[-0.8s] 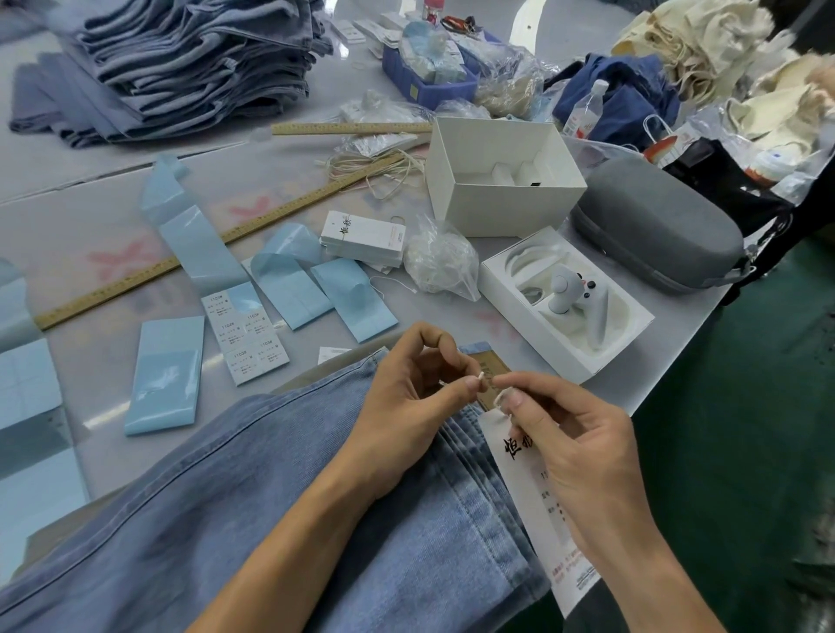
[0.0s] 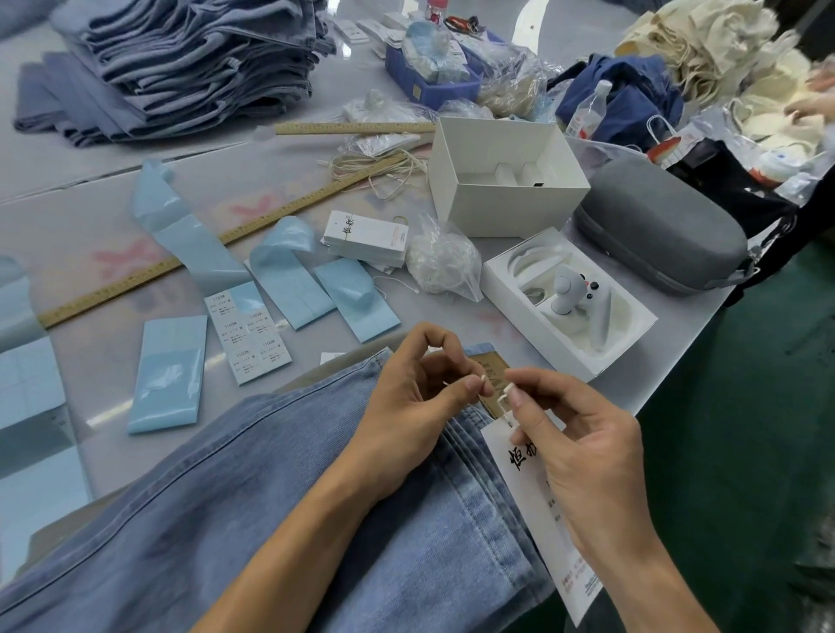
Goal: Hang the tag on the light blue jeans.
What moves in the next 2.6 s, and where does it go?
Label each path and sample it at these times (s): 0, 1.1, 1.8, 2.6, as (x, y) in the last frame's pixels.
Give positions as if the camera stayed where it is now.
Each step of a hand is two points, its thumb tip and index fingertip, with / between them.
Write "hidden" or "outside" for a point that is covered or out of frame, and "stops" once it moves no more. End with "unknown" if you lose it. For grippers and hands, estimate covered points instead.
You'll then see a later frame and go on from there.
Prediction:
white paper hang tag with string: (541, 514) (540, 512) (520, 508) (566, 490)
left hand: (478, 379)/(457, 367) (495, 384)/(479, 374) (486, 372)/(479, 392) (322, 531)/(329, 466)
right hand: (514, 396)/(512, 375) (508, 395)/(504, 380) (500, 391)/(495, 379) (380, 515)/(373, 502)

